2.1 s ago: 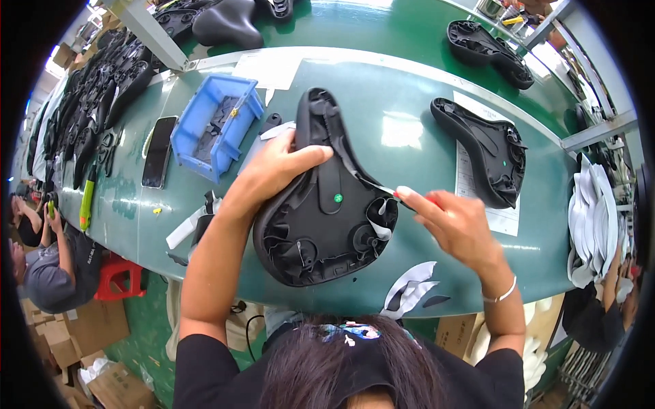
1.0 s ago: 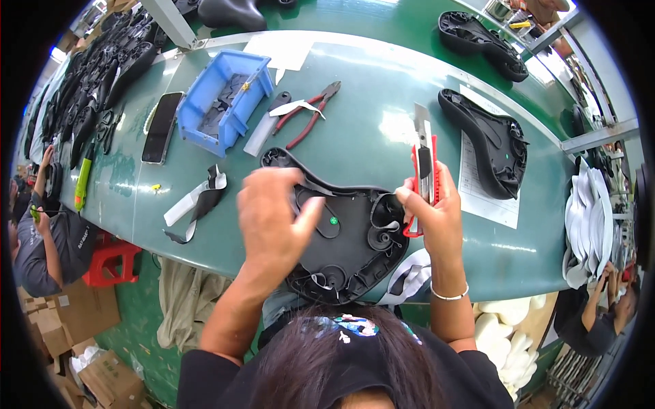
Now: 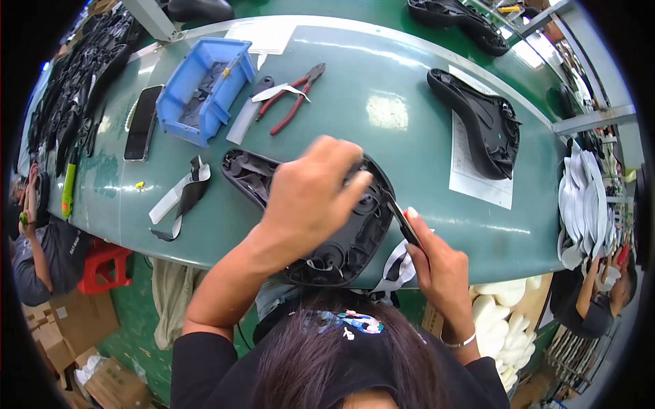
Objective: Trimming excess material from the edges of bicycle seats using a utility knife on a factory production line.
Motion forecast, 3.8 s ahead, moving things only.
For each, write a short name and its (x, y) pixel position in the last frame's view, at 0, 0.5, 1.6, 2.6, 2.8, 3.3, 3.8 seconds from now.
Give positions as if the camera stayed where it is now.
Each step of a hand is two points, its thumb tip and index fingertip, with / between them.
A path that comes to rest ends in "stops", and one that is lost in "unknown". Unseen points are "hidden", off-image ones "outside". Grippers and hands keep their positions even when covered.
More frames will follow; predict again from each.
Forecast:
red utility knife: (406, 227) (385, 230) (413, 217) (407, 284) (423, 235) (495, 48) (473, 37)
black bicycle seat: (327, 223) (317, 200) (336, 227) (344, 234) (343, 236) outside outside
black bicycle seat: (440, 10) (440, 10) (440, 10) (440, 10) (440, 10) (440, 10) outside
black bicycle seat: (487, 36) (487, 36) (487, 36) (487, 36) (487, 36) (487, 36) outside
black and white trim strip: (360, 176) (306, 133) (156, 153) (144, 140) (282, 154) (384, 186) (384, 141)
left hand: (368, 177)/(356, 165) (315, 90)/(328, 109) (72, 117)/(78, 164) (135, 110)/(146, 123) (344, 194)/(332, 175) (413, 151)/(418, 138) outside/(345, 2)
right hand: (412, 251)/(412, 216) (387, 257)/(394, 215) (434, 246)/(419, 207) (406, 306)/(414, 271) (410, 245)/(416, 232) (484, 41)/(486, 43) (464, 31)/(468, 30)

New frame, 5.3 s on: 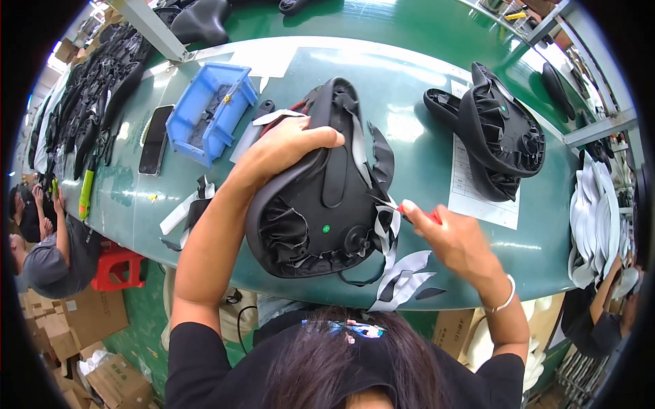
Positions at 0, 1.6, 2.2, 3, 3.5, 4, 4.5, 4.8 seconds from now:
red utility knife: (414, 215) (402, 245) (388, 227) (417, 237) (431, 255) (441, 292) (391, 293) (442, 263)
black bicycle seat: (317, 199) (323, 249) (313, 222) (329, 246) (352, 242) (351, 243) (351, 243) (345, 259)
black and white trim strip: (385, 230) (342, 197) (323, 126) (98, 152) (375, 106) (311, 164) (233, 169) (340, 211)
left hand: (337, 141)/(336, 146) (317, 182)/(306, 207) (330, 124)/(313, 137) (102, 179)/(110, 191) (364, 79)/(366, 90) (301, 148)/(288, 134) (222, 138)/(248, 155) (335, 210)/(325, 198)
right hand: (428, 232)/(404, 208) (411, 271)/(399, 242) (396, 249)/(394, 216) (442, 258)/(427, 229) (438, 279)/(435, 246) (417, 306)/(435, 274) (399, 316)/(406, 272) (431, 276)/(445, 256)

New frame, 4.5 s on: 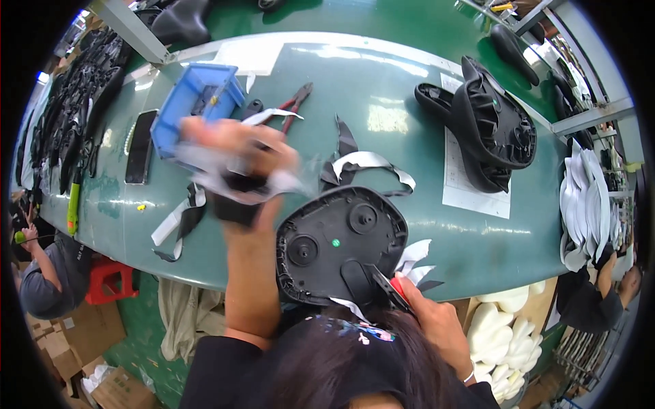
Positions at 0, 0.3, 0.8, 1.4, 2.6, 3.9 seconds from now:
red utility knife: (394, 291) (442, 259) (519, 183) (408, 241) (394, 189) (383, 226)
black bicycle seat: (341, 245) (349, 260) outside (398, 2) stops
black bicycle seat: (495, 118) (495, 118) (495, 123) (363, 182) (305, 233) (330, 227)
black and white trim strip: (343, 145) (343, 145) (389, 288) hidden hidden hidden
black and white trim strip: (237, 179) (340, 212) (412, 287) (382, 303) (382, 303) hidden
black and white trim strip: hidden hidden hidden hidden (370, 221) (302, 159)
left hand: (224, 146)/(252, 163) (335, 211)/(324, 200) (377, 273)/(389, 254) (317, 146)/(339, 150) (259, 209)/(250, 195) (305, 146)/(292, 153)
right hand: (403, 312)/(408, 270) (432, 272)/(445, 252) (508, 178)/(518, 164) (390, 251)/(396, 228) (387, 210)/(403, 171) (400, 247)/(393, 211)

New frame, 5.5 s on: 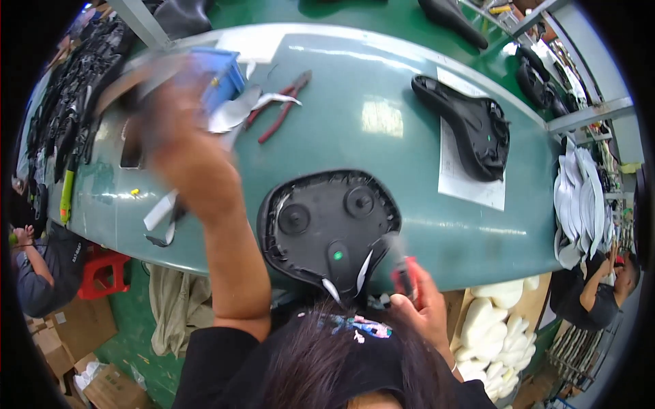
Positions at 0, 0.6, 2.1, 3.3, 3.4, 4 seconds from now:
red utility knife: (404, 276) (463, 30) (401, 193) (378, 184) (389, 187) (385, 260)
black bicycle seat: (450, 18) (450, 18) (301, 167) (308, 235) (310, 232) (319, 233)
black and white trim strip: (179, 92) (353, 113) (349, 135) stops
black and white trim strip: hidden hidden hidden (357, 204) (363, 205) (278, 174)
left hand: (183, 135)/(186, 137) (380, 166)/(379, 156) (288, 117)/(291, 123) (350, 207)/(342, 193) (352, 207)/(345, 196) (286, 150)/(299, 167)
right hand: (391, 296)/(401, 264) (451, 23)/(457, 19) (410, 209)/(410, 171) (375, 207)/(387, 163) (376, 214)/(390, 165) (389, 285)/(396, 248)

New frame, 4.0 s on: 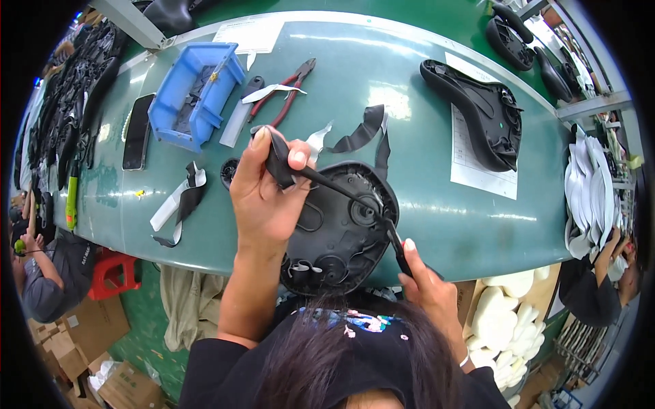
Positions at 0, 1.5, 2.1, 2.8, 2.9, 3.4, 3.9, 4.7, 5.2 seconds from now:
red utility knife: (399, 251) (435, 217) (429, 273) (518, 53) (498, 41) (465, 32) (435, 193) (432, 232) (383, 157)
black bicycle seat: (333, 227) (357, 218) (368, 233) outside outside outside outside hidden hidden
black bicycle seat: (509, 44) (509, 44) (509, 44) (509, 44) (509, 44) outside (323, 153) (309, 211) (321, 238)
black and white trim strip: (363, 131) (363, 131) (363, 131) (332, 91) (376, 169) (373, 192) (373, 192) hidden hidden
black and white trim strip: (287, 164) (342, 168) (259, 102) (257, 133) (321, 157) (358, 257) (358, 257) hidden hidden
black and white trim strip: hidden hidden hidden hidden hidden hidden (386, 184) (386, 184) (363, 184)
left hand: (295, 140)/(310, 158) (308, 146)/(316, 131) (172, 50)/(225, 61) (341, 107)/(338, 95) (372, 173)/(374, 164) (365, 101)/(368, 97) (299, 109)/(301, 105) (281, 155)/(268, 152) (344, 200)/(332, 178)
right hand: (402, 275)/(410, 238) (448, 244)/(439, 208) (421, 290)/(435, 258) (506, 47)/(505, 45) (489, 30)/(491, 32) (455, 22)/(451, 25) (417, 218)/(432, 175) (410, 248)/(435, 209) (371, 186)/(383, 144)

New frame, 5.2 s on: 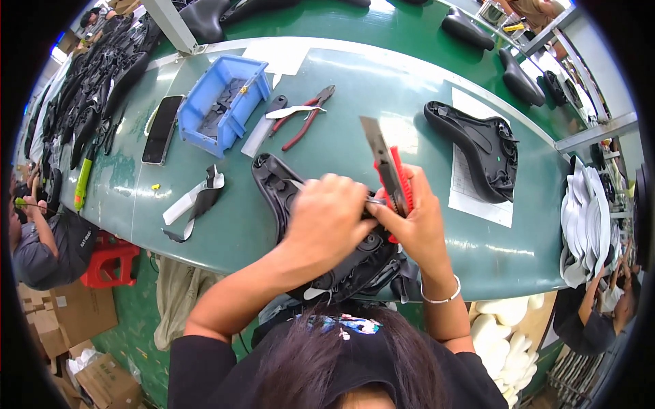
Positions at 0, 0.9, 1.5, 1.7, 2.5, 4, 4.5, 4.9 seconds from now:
red utility knife: (392, 179) (406, 243) (409, 188) (398, 183) (447, 188) (454, 252) (580, 179) (445, 31)
black bicycle seat: (333, 240) (334, 232) (349, 204) (349, 212) (372, 193) (365, 208) (382, 196) outside
black and white trim strip: (372, 202) (380, 191) (305, 139) (329, 199) (299, 125) stops
left hand: (354, 214)/(346, 194) (379, 195)/(379, 174) (276, 112)/(324, 123) (283, 229)/(323, 268) (353, 209)/(336, 183) (375, 253)/(336, 209) (339, 198)/(351, 162) (400, 128)/(394, 108)
right hand: (379, 204)/(393, 168) (405, 262)/(410, 226) (429, 210)/(418, 181) (423, 195)/(396, 179) (451, 205)/(440, 175) (429, 263)/(467, 235) (569, 170)/(580, 169) (434, 30)/(436, 27)

